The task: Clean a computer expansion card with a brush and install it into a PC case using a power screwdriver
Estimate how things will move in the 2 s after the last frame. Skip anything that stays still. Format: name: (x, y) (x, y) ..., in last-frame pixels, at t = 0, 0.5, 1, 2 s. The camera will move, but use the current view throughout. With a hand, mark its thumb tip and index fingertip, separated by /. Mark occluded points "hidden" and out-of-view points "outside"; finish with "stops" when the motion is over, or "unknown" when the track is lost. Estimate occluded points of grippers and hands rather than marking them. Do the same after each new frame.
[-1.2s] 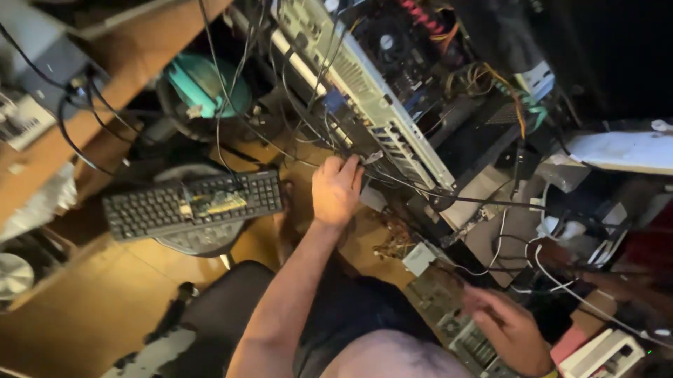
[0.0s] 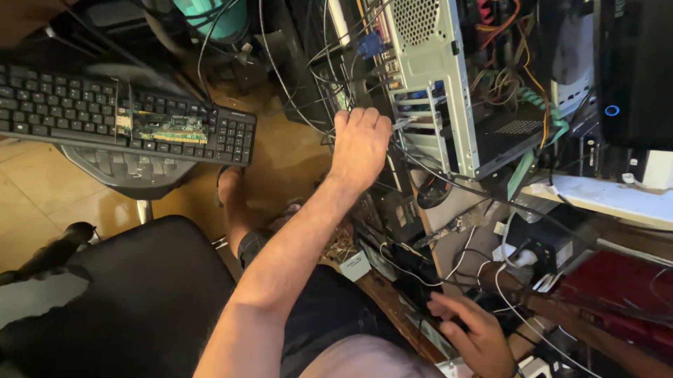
dark cable with light connector: (423, 167) (424, 166) (421, 162) (453, 173)
left hand: (376, 133)/(381, 135) (390, 130)/(389, 131) (392, 129)/(386, 131) (438, 124)/(443, 104)
right hand: (445, 321)/(434, 295) (467, 177)/(486, 147) (461, 164)/(475, 136) (555, 184)/(560, 170)

